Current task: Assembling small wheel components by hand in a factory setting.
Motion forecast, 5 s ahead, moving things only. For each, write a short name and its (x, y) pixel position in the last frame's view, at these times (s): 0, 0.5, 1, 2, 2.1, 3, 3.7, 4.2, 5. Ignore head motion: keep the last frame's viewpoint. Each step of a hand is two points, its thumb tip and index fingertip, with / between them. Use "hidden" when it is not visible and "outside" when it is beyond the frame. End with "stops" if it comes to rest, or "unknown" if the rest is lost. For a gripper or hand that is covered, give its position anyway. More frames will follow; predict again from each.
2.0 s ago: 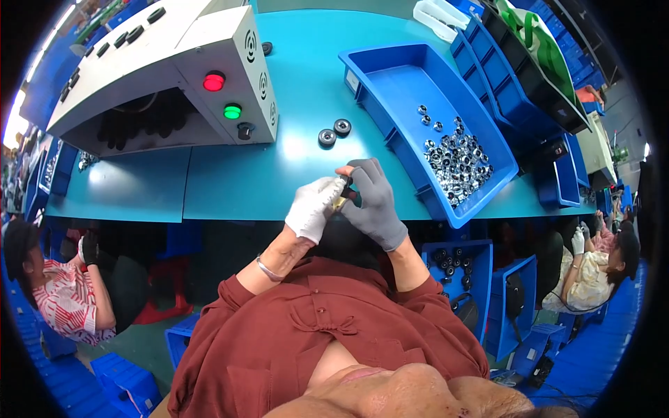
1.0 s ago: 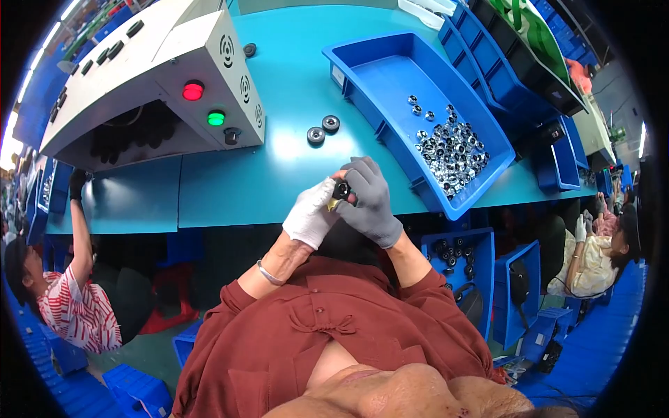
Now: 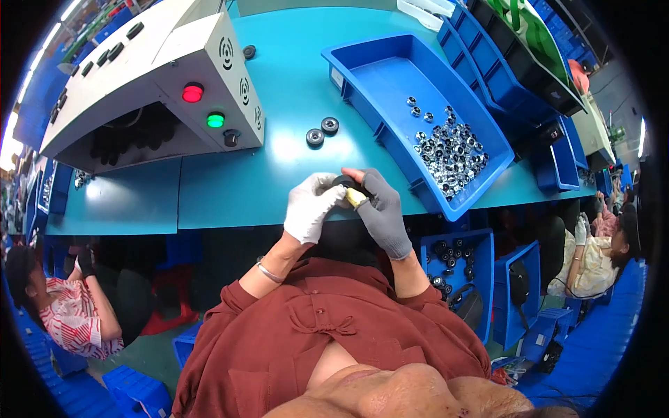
black wheel with chrome hub: (344, 185) (335, 185) (344, 190) (346, 192) (346, 191) (351, 189) (347, 186) (343, 183) (345, 152)
left hand: (340, 187)/(340, 179) (339, 185)/(333, 182) (334, 185)/(345, 184) (330, 180)/(344, 187) (330, 179)/(345, 186) (353, 200)/(346, 178) (338, 186)/(341, 174) (338, 176)/(340, 174) (315, 179)/(309, 160)
right hand: (354, 195)/(345, 172) (355, 200)/(344, 175) (345, 199)/(340, 175) (350, 204)/(348, 183) (351, 205)/(348, 183) (354, 203)/(352, 175) (362, 182)/(348, 180) (358, 193)/(348, 178) (353, 166)/(354, 154)

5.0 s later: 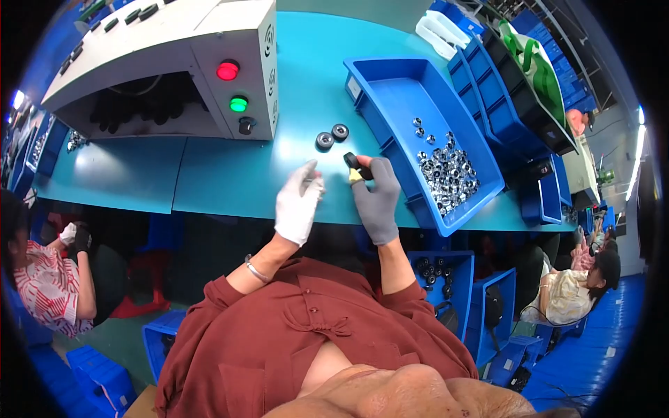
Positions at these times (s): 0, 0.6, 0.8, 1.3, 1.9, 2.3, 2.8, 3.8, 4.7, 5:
black wheel with chrome hub: (352, 161) (340, 144) stops
black rubber tire: hidden hidden hidden hidden hidden hidden hidden hidden (291, 177) (311, 175)
chrome wheel hub: hidden hidden hidden hidden hidden hidden hidden (429, 141) (337, 177) (346, 181)
left hand: (319, 182)/(316, 163) (293, 167)/(286, 153) (296, 163)/(287, 150) (298, 162)/(290, 151) (291, 161)/(286, 150) (286, 159)/(282, 149) (256, 171)/(255, 160) (209, 106)/(200, 100) (272, 180)/(295, 162) (300, 176)/(313, 164)
right hand: (358, 175)/(360, 163) (352, 178)/(344, 158) (400, 184)/(399, 166) (459, 180)/(452, 165) (453, 187)/(450, 177) (448, 162)/(445, 156) (413, 126)/(418, 118) (432, 146)/(429, 137) (344, 188)/(336, 171) (348, 190)/(345, 173)

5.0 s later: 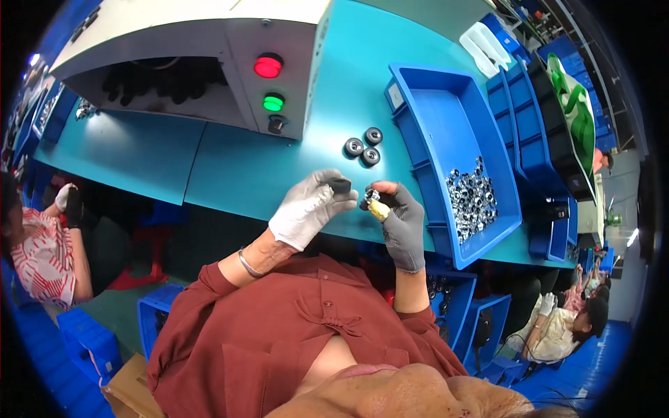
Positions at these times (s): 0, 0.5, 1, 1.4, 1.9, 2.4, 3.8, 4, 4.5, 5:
black rubber tire: (339, 186) (362, 190) (363, 191) (357, 189) (367, 196) (372, 215) (347, 187) (355, 188) (350, 187) (345, 189)
chrome wheel hub: (372, 195) (382, 199) (369, 194) (368, 197) (366, 200) hidden hidden (355, 191) (352, 189) (350, 188)
left hand: (327, 187)/(341, 174) (349, 190)/(357, 193) (358, 199)/(364, 192) (357, 189)/(354, 197) (365, 199)/(368, 194) (375, 219)/(378, 209) (354, 189)/(352, 185) (346, 180)/(353, 182) (354, 191)/(354, 185) (350, 191)/(348, 184)
right hand: (373, 205)/(372, 187) (382, 209)/(384, 191) (375, 210)/(380, 189) (371, 210)/(369, 188) (374, 211)/(375, 193) (373, 220)/(381, 206) (369, 204)/(363, 184) (373, 200)/(365, 181) (365, 202)/(358, 187) (366, 207)/(360, 188)

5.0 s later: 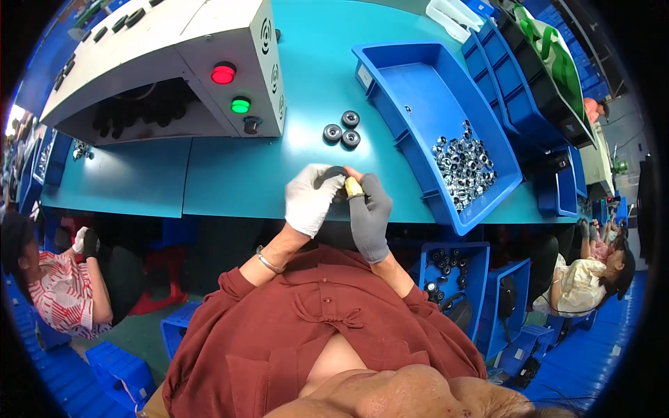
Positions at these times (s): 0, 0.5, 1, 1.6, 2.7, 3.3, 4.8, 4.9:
black rubber tire: (332, 176) (334, 172) (338, 178) (346, 183) (348, 183) (343, 183) (347, 193) (347, 192)
chrome wheel hub: (337, 174) (334, 173) (338, 179) hidden (351, 182) hidden (347, 194) (348, 192)
left hand: (337, 177)/(335, 170) (326, 170)/(332, 164) (332, 180)/(332, 167) (351, 191)/(352, 178) (331, 169)/(354, 174) (345, 186)/(341, 182) (345, 193)/(346, 195) (341, 192)/(346, 196)
right hand: (355, 189)/(346, 172) (353, 184)/(343, 173) (349, 183)/(339, 167) (347, 199)/(349, 173) (350, 196)/(352, 171) (356, 194)/(354, 183) (362, 193)/(351, 182) (356, 199)/(349, 181)

